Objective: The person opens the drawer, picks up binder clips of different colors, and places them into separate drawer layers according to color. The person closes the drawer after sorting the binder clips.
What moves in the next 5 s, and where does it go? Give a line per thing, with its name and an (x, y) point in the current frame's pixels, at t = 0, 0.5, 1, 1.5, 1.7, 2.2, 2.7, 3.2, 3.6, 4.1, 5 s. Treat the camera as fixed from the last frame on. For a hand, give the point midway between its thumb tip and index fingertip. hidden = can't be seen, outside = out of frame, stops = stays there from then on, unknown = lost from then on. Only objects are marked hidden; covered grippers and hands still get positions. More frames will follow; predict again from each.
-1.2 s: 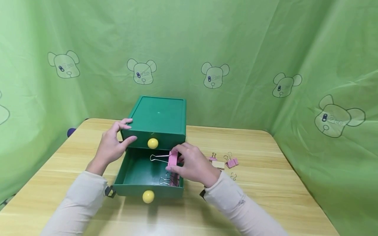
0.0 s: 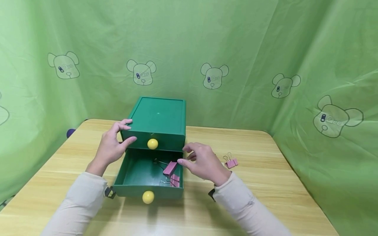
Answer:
medium pink binder clip: (232, 163) (232, 163) hidden hidden hidden hidden (230, 159) (231, 158) (231, 158) (231, 157) (223, 154)
right hand: (190, 156) (203, 150) (216, 146) (229, 147) (233, 149) (234, 153) (236, 159) (238, 157) (238, 156) (237, 155) (229, 149)

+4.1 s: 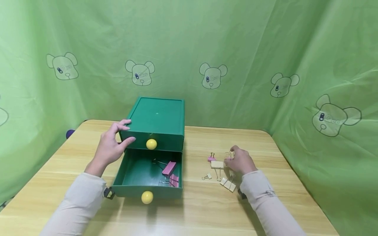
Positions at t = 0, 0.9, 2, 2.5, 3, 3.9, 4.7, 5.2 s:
medium pink binder clip: (230, 157) (222, 154) (215, 153) (212, 154) (206, 155) (193, 160) (180, 164) (173, 165)
right hand: (236, 154) (228, 149) (221, 147) (217, 148) (210, 150) (199, 155) (185, 158) (178, 161)

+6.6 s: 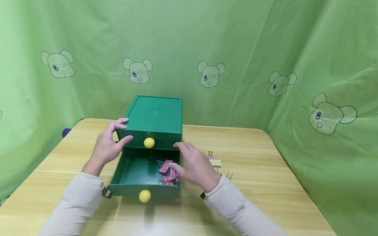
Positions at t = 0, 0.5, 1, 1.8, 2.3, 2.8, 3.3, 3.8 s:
right hand: (181, 154) (192, 147) (205, 141) (214, 148) (216, 156) (217, 158) (217, 156) (217, 152)

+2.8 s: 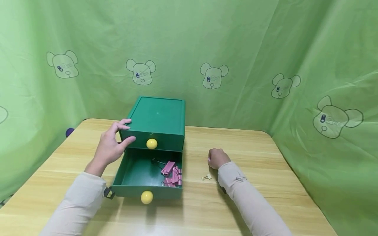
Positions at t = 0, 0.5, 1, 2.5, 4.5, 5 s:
small pink binder clip: (209, 159) (210, 158) (211, 155) (205, 152) (194, 160) (188, 161)
right hand: (219, 159) (219, 157) (219, 154) (211, 153) (199, 153) (192, 155)

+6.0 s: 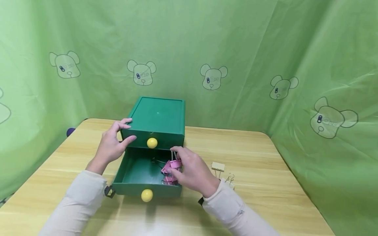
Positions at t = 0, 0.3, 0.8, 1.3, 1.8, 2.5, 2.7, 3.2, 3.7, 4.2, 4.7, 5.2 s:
small pink binder clip: (175, 163) (175, 163) (169, 172) (169, 172) (169, 172) hidden hidden hidden hidden hidden hidden hidden
green middle drawer with yellow knob: (149, 175) (149, 175) (149, 175) (149, 175) (150, 173) (151, 161) (152, 159) (154, 156) stops
left hand: (143, 131) (143, 131) (139, 136) (128, 159) (131, 163) (138, 154) (139, 153) (138, 152) (138, 152) (131, 138) (154, 126) (153, 127)
right hand: (179, 159) (178, 159) (185, 155) (194, 164) (191, 168) (190, 157) (189, 154) (188, 154) (188, 153) (190, 156) (166, 174) (161, 174)

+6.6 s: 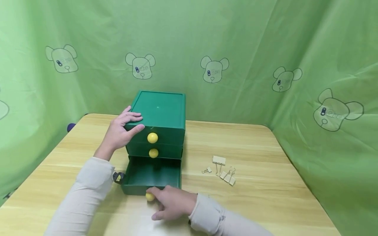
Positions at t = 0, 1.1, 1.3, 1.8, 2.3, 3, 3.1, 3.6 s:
right hand: (160, 203) (161, 204) (164, 201) (177, 185) (197, 164) (212, 165) (212, 167) (214, 172)

